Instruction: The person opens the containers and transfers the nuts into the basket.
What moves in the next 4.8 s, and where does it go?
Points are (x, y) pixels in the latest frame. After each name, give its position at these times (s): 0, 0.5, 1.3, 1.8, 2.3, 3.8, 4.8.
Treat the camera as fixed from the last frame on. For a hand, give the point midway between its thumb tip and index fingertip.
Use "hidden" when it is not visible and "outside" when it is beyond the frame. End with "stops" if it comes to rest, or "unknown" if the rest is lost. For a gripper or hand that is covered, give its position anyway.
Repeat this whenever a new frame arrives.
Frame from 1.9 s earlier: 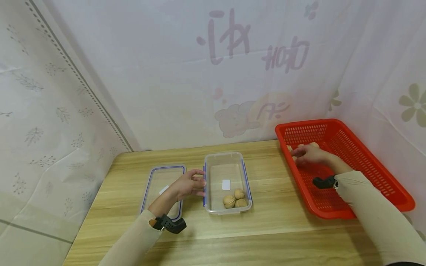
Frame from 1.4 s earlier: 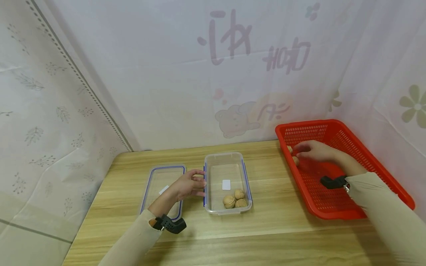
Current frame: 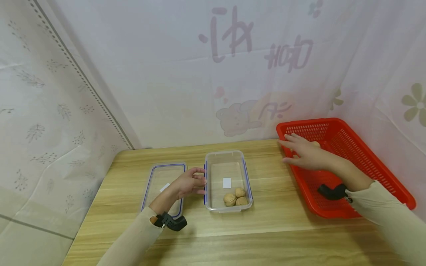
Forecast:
large tan walnut: (230, 199) (230, 199) (230, 199) (230, 199) (230, 199) (227, 201) (222, 184)
right hand: (274, 152) (259, 159) (231, 172) (219, 181) (218, 191) (221, 203) (215, 185)

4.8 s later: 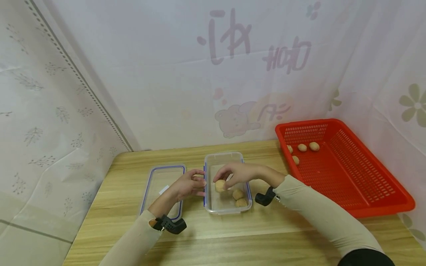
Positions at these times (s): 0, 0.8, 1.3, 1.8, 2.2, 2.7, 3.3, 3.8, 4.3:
large tan walnut: (221, 185) (240, 164) (265, 150) (287, 144) (293, 144) (304, 145) (307, 153) (307, 156) (307, 157)
right hand: (214, 187) (233, 163) (260, 150) (282, 143) (289, 142) (299, 144) (304, 151) (303, 155) (305, 156)

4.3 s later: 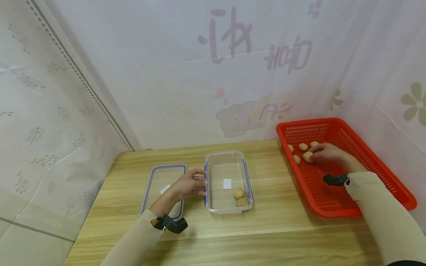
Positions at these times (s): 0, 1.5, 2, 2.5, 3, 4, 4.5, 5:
right hand: (306, 156) (299, 140) (285, 142) (264, 147) (244, 157) (224, 179) (224, 187) (232, 194)

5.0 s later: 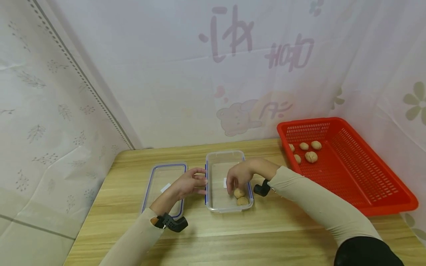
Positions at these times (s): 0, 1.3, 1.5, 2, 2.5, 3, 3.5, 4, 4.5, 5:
tan walnut: (239, 193) (238, 193) (237, 193) (232, 188) (229, 181) (231, 174) (240, 166) (254, 157) (269, 149) (287, 140)
right hand: (232, 193) (234, 195) (231, 195) (227, 189) (224, 183) (224, 177) (232, 167) (247, 157) (262, 149) (281, 140)

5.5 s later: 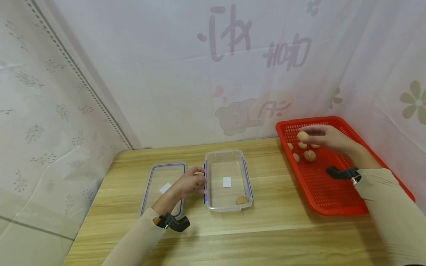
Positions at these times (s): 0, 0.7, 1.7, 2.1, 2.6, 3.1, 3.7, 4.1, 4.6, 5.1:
tan walnut: (303, 136) (319, 142) (323, 154) stops
right hand: (298, 136) (314, 140) (318, 153) (318, 154) (317, 155) (322, 147) (310, 131) (291, 134) (272, 140) (256, 148)

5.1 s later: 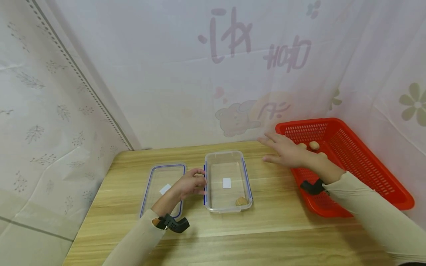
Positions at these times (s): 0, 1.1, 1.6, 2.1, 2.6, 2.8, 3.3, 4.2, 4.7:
tan walnut: (241, 202) (241, 202) (241, 202) (241, 202) (241, 202) (241, 202) (240, 201) (234, 195) (228, 187)
right hand: (256, 150) (225, 166) (222, 185) (226, 196) (232, 203) (234, 204) (237, 206) (229, 199) (223, 190)

